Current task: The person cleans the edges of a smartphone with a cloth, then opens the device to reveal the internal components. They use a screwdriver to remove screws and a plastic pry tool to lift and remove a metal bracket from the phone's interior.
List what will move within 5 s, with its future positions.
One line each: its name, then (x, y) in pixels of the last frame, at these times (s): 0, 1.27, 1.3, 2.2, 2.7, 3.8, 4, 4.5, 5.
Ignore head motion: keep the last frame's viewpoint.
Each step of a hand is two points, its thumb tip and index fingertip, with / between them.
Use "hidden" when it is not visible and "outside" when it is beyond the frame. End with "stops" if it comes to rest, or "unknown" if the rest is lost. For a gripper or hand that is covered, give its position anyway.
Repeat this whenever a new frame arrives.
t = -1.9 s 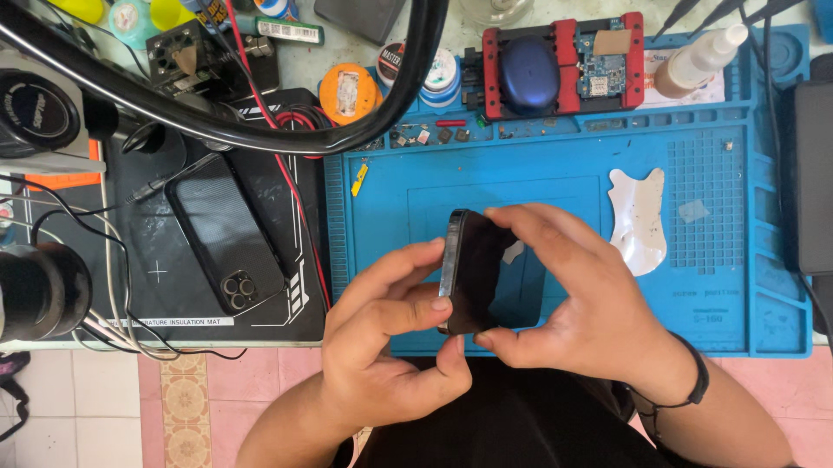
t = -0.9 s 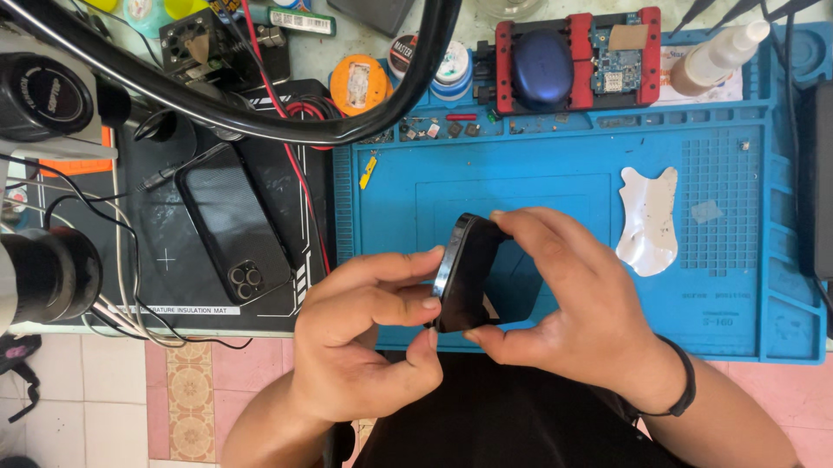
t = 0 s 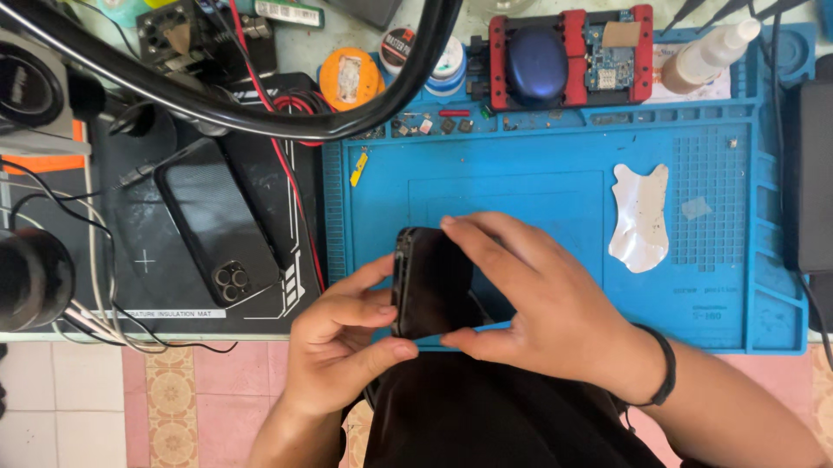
black smartphone: (436, 282) (500, 267) (499, 267) (496, 271) (498, 269) (503, 234) stops
left hand: (410, 354)/(395, 314) (457, 316)/(429, 268) (458, 319)/(432, 262) (452, 315)/(435, 235) (456, 312)/(440, 229) (508, 289)/(449, 211) (509, 291)/(458, 208) (540, 322)/(494, 235) (538, 315)/(504, 247)
right hand: (454, 344)/(451, 222) (555, 319)/(544, 223) (554, 318)/(544, 223) (551, 320)/(540, 226) (553, 316)/(538, 225) (496, 312)/(567, 249) (494, 329)/(550, 264) (553, 292)/(546, 249) (551, 292)/(546, 250)

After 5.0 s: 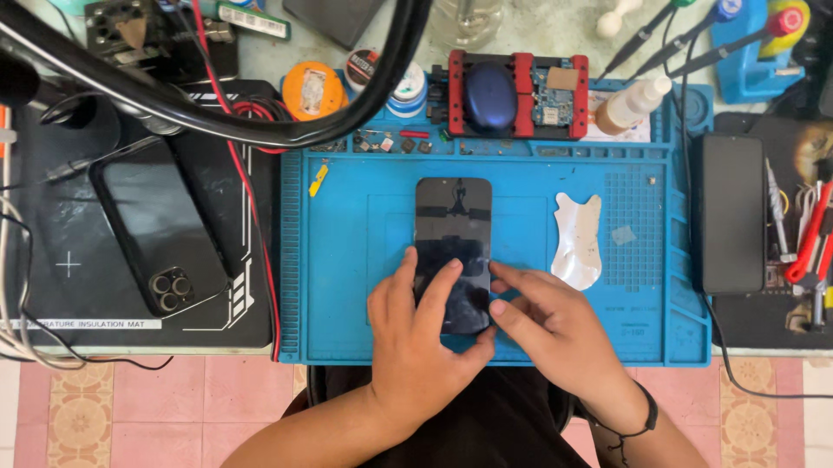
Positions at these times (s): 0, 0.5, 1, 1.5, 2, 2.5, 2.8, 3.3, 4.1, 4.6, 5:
black smartphone: (453, 255) (457, 255) (461, 259) (451, 257) (453, 256) (449, 258) (450, 261) (428, 267) (402, 266) (405, 264) (415, 264)
flat shiny metal pry tool: (577, 241) (577, 241) (577, 241) (577, 241) (577, 241) (577, 241) (578, 240) (577, 243) (669, 250) (631, 255) (631, 255)
left hand: (484, 330)/(454, 264) (487, 331)/(464, 273) (496, 342)/(459, 270) (467, 362)/(432, 260) (431, 367)/(410, 263) (413, 370)/(396, 272) (406, 376)/(390, 280) (383, 377)/(368, 284) (355, 354)/(344, 276) (360, 346)/(348, 272) (372, 351)/(360, 274)
right hand: (497, 308)/(494, 268) (503, 289)/(499, 252) (515, 274)/(505, 242) (481, 299)/(473, 243) (454, 349)/(446, 285) (558, 308)/(581, 323) (553, 290)/(586, 268) (556, 291)/(608, 227) (635, 275)/(666, 230) (762, 144)/(803, 142) (781, 75)/outside

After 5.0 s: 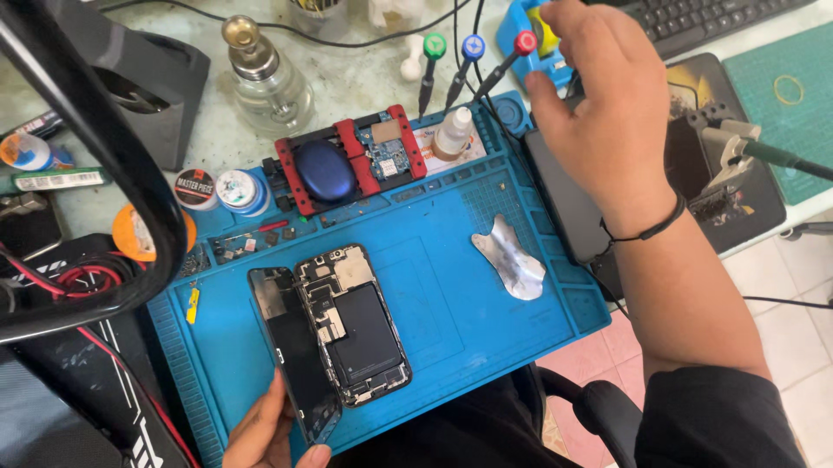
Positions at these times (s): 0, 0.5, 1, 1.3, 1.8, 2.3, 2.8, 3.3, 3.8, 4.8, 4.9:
black smartphone: (338, 331) (343, 330) (351, 329) (357, 327) (359, 326) (358, 325) (360, 324) (357, 322) (366, 318) stops
green-capped screwdriver: (428, 74) (428, 74) (428, 74) (428, 74) (436, 88) (473, 91) (505, 275) (506, 272) (470, 288) (436, 312) (429, 318)
left hand: (325, 438)/(285, 366) (328, 433)/(289, 365) (342, 442)/(297, 365) (348, 443)/(303, 363) (350, 444)/(305, 363) (350, 449)/(306, 364) (356, 455)/(311, 370) (365, 467)/(315, 371) outside/(325, 375) outside/(327, 370) outside/(328, 369)
right hand: (544, 84)/(549, 25) (503, 83)/(489, 45) (477, 68)/(442, 38) (472, 67)/(448, 42) (481, 74)/(452, 52) (518, 94)/(502, 71) (508, 268)/(515, 247) (533, 279)/(535, 253) (501, 294)/(497, 265) (453, 318)/(450, 291) (446, 325)/(443, 298)

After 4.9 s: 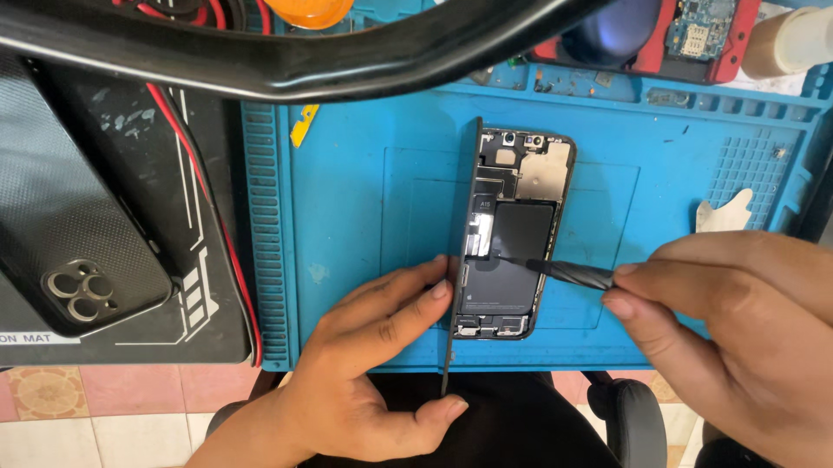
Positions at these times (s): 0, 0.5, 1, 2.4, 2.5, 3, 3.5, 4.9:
green-capped screwdriver: (583, 274) (571, 274) (563, 273) (546, 271) (530, 266) (630, 265) (707, 223) (694, 265)
right hand: (614, 298)/(640, 269) (596, 294)/(620, 273) (593, 296)/(614, 285) (568, 333)/(566, 276) (574, 338)/(560, 278) (674, 294)/(677, 268) (707, 253)/(738, 254) (697, 283)/(708, 241)

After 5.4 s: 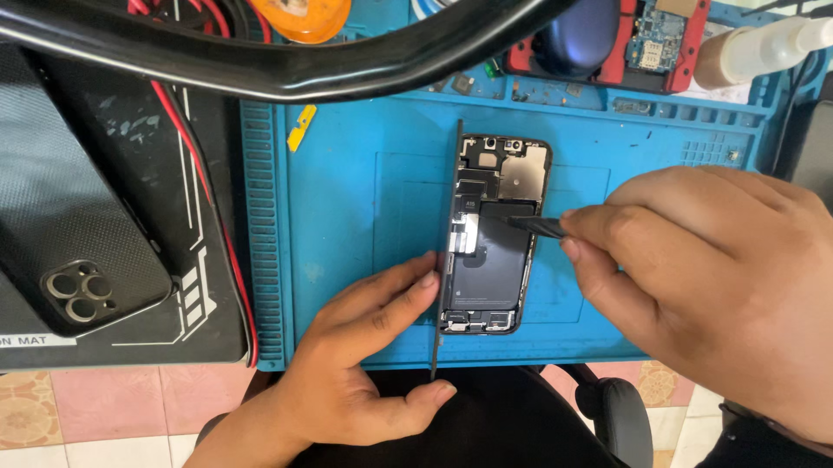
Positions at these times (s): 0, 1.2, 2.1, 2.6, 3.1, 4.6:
green-capped screwdriver: (544, 226) (532, 225) (511, 218) (500, 214) (550, 226) (624, 236)
right hand: (575, 250)/(583, 228) (563, 256)/(580, 236) (562, 282)/(518, 222) (559, 268)/(526, 213) (595, 267)/(594, 227) (628, 279)/(614, 162)

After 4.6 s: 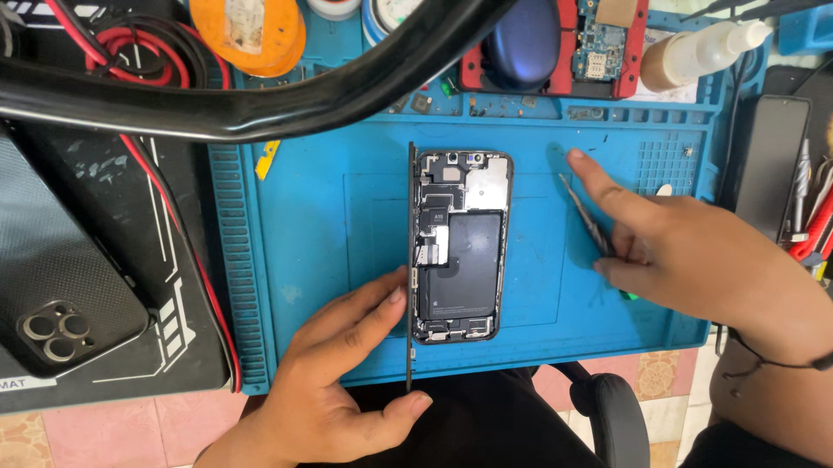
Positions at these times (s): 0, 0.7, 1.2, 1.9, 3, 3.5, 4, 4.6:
green-capped screwdriver: (596, 234) (563, 231) (501, 230) (481, 234) hidden hidden (462, 232) (622, 233)
right hand: (604, 275)/(581, 164) (591, 261)/(588, 226) (529, 245)/(537, 230) (508, 249)/(520, 233) (485, 296)/(414, 229) (490, 291)/(441, 232) (511, 266)/(495, 233) (627, 255)/(647, 226)

